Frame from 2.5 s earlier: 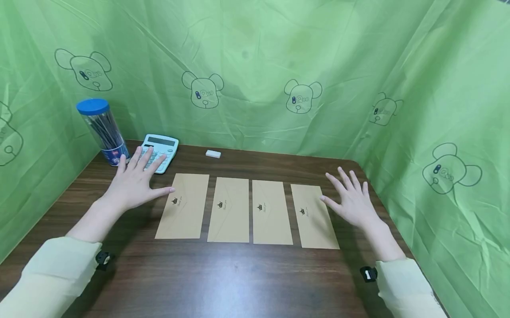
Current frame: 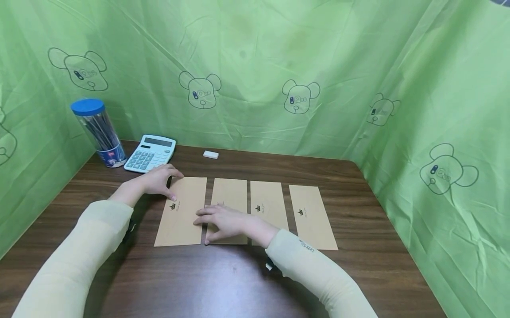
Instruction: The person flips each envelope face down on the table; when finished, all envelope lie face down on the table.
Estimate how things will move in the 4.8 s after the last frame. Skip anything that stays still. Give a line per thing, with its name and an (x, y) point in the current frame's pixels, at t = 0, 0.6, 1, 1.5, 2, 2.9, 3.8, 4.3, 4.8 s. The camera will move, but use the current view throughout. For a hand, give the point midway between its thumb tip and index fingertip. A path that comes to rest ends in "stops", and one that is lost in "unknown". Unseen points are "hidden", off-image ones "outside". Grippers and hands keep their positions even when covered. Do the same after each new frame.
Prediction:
brown envelope with crown logo: (182, 210) (182, 208) (182, 208) (183, 205) (186, 203) (188, 195) (185, 207) (183, 210) (185, 212)
left hand: (177, 188) (173, 180) (170, 177) (172, 170) (177, 164) (181, 163) (179, 184) (179, 190) (179, 190)
right hand: (197, 234) (197, 235) (194, 232) (183, 218) (176, 209) (196, 212) (193, 224) (193, 227) (215, 223)

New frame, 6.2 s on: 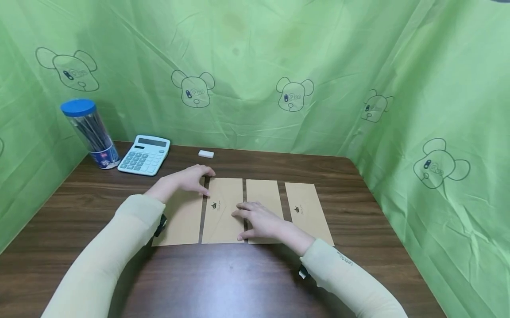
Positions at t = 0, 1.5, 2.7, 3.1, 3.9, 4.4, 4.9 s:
brown envelope with crown logo: (224, 209) (226, 205) (231, 193) (231, 198) (224, 207) stops
left hand: (210, 185) (209, 175) (229, 154) (221, 167) (219, 182) (220, 187) (218, 190)
right hand: (233, 228) (222, 217) (235, 201) (238, 204) (234, 213) (233, 217) (237, 216)

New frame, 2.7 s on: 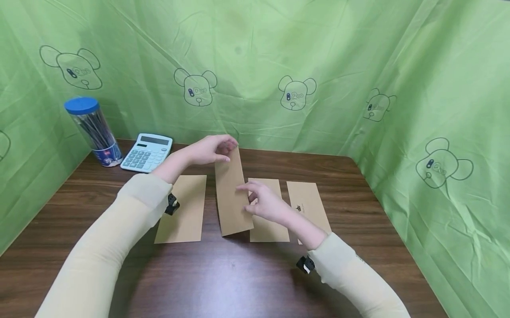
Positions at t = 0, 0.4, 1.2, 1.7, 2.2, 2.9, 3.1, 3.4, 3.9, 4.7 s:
brown envelope with crown logo: (233, 192) (233, 197) (226, 206) stops
left hand: (231, 153) (223, 165) (221, 180) (222, 185) (220, 188) (220, 189) (221, 189) (224, 186) (249, 185) (252, 185)
right hand: (238, 199) (241, 202) (236, 212) (235, 215) (239, 214) (276, 218) stops

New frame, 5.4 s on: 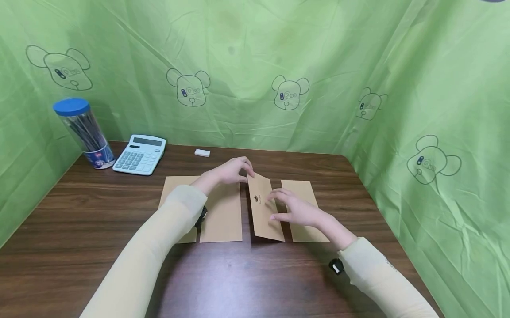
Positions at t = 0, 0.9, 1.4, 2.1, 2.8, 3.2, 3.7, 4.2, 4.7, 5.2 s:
brown envelope with crown logo: (265, 206) (270, 200) (271, 199) (275, 200) (267, 207) stops
left hand: (250, 180) (258, 166) (262, 160) (254, 171) (248, 183) (249, 189) (249, 191) (249, 191) (250, 191) (261, 189)
right hand: (269, 210) (266, 195) (277, 195) (283, 198) (271, 211) (268, 211) (270, 212) (296, 213) (312, 216) (311, 217)

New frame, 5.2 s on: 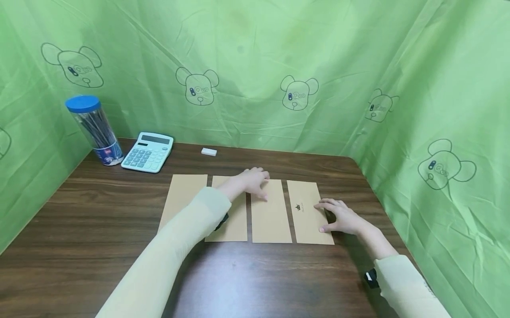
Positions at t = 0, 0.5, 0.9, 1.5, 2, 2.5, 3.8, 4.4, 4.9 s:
brown envelope with crown logo: (309, 212) (309, 212) (310, 213) (311, 215) (317, 219) (320, 216) (319, 204) (314, 207) (311, 210)
left hand: (267, 190) (288, 192) (290, 194) (290, 189) (291, 192) (296, 187) (297, 183) (290, 213) (290, 213)
right hand: (318, 219) (317, 220) (318, 220) (318, 223) (320, 222) (321, 208) (328, 198) (323, 204) (319, 211)

